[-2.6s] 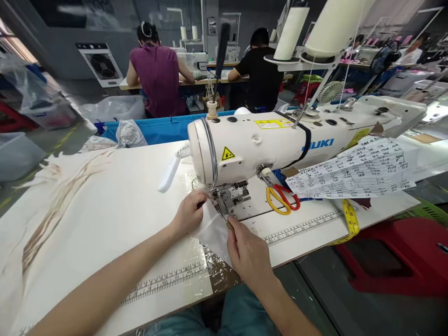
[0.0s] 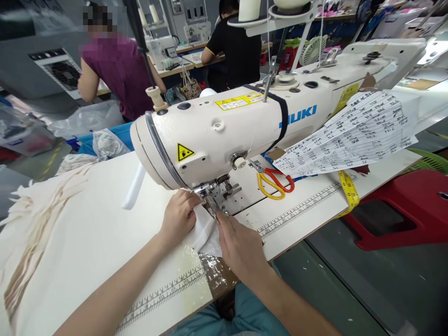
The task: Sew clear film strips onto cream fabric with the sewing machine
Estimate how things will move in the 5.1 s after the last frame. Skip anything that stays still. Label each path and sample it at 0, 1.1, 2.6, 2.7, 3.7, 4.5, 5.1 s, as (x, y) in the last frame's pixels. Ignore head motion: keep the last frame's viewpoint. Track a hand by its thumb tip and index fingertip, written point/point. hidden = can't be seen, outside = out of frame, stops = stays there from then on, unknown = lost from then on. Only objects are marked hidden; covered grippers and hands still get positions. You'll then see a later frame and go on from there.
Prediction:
wooden-handled awl: (216, 216) (234, 259) (221, 238) (218, 235) (235, 245) (255, 241) (242, 239)
sheer white fabric piece: (205, 231) (220, 256) (215, 236) (214, 236) (210, 222) (189, 204) (186, 195)
left hand: (197, 203)/(202, 206) (198, 224)/(213, 210) (210, 233)/(213, 213) (208, 230)/(212, 211) (209, 228)/(211, 211) (212, 233)/(213, 213) (211, 228)/(210, 208)
right hand: (223, 226)/(217, 212) (244, 264)/(230, 253) (229, 243)/(219, 236) (228, 241)/(218, 234) (238, 252)/(228, 244) (251, 245)/(245, 242) (243, 249)/(236, 233)

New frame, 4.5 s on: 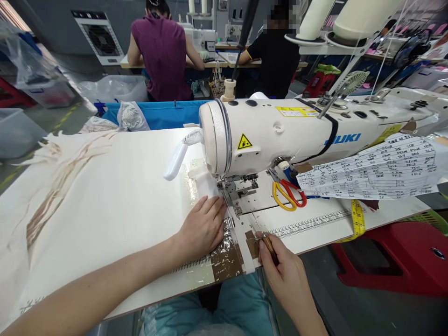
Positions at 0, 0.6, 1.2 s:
wooden-handled awl: (265, 240) (255, 235) (223, 216)
sheer white fabric piece: (208, 191) (205, 182) (204, 175)
left hand: (224, 223)/(228, 206) (223, 219)/(225, 201) (216, 209)/(222, 199)
right hand: (262, 242)/(254, 239) (255, 244)/(250, 228) (224, 227)/(218, 219)

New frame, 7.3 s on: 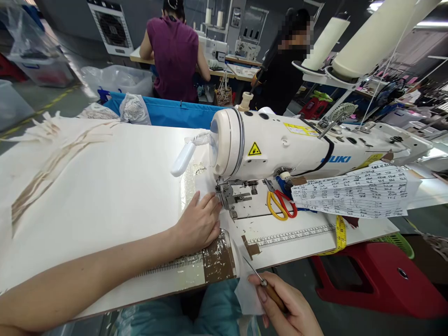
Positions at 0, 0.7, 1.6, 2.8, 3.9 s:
wooden-handled awl: hidden (240, 274) (240, 273) hidden (226, 210)
sheer white fabric piece: (237, 250) (223, 250) (221, 238) (218, 280) (218, 228)
left hand: (219, 220)/(222, 206) (213, 212)/(218, 202) (217, 216)/(221, 201) (214, 195)/(217, 199) (217, 195)/(217, 194)

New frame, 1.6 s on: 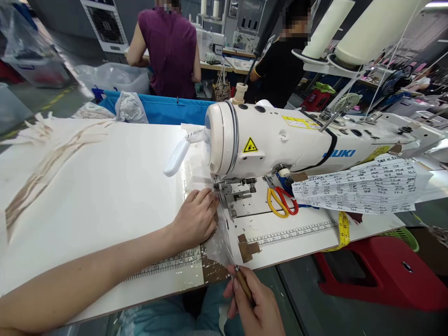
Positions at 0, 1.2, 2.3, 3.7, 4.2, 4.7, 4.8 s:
wooden-handled awl: (239, 273) hidden (224, 209) hidden (262, 278) (252, 270) (248, 267)
sheer white fabric piece: (220, 238) (217, 280) (217, 227) (234, 282) (241, 281) (226, 278) (227, 270)
left hand: (215, 216)/(219, 199) (212, 194)/(215, 197) (215, 194)/(215, 193) (211, 213)/(221, 202) (209, 208)/(219, 201) (210, 208)/(219, 199) (212, 204)/(218, 197)

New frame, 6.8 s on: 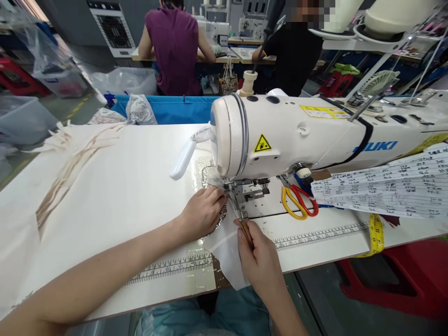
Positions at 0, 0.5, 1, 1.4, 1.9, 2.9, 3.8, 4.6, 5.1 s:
wooden-handled awl: (243, 224) (246, 228) (249, 231) (239, 218) (238, 214) (236, 211) stops
sheer white fabric piece: (227, 247) (233, 236) (226, 229) (222, 224) stops
left hand: (220, 208)/(228, 200) (230, 214)/(222, 217) (218, 198)/(224, 198) (221, 191)/(222, 197) (222, 190)/(223, 196) (224, 191)/(221, 195) (226, 191)/(221, 196) (223, 190)/(220, 193) (218, 192)/(226, 195)

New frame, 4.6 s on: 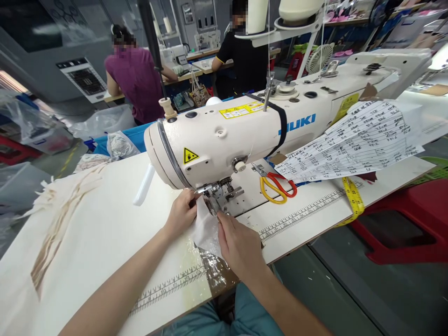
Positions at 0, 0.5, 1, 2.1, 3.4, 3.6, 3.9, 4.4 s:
wooden-handled awl: (217, 214) (216, 214) (240, 262) (229, 249) (219, 232) (219, 236) (228, 240) (243, 239)
sheer white fabric piece: (206, 227) (206, 230) (220, 259) (221, 256) (208, 234) (208, 233) (211, 225) (194, 203)
left hand: (202, 199)/(202, 202) (198, 202)/(207, 203) (205, 216)/(211, 208) (210, 228)/(212, 206) (197, 217)/(207, 203) (203, 222)/(211, 207) (211, 229)/(214, 212) (214, 235)/(215, 214)
right hand: (223, 224)/(217, 212) (222, 222)/(217, 211) (243, 269)/(238, 257) (238, 253)/(229, 245) (225, 240)/(216, 231) (224, 244)/(217, 235) (233, 246)/(225, 236) (241, 243)/(235, 237)

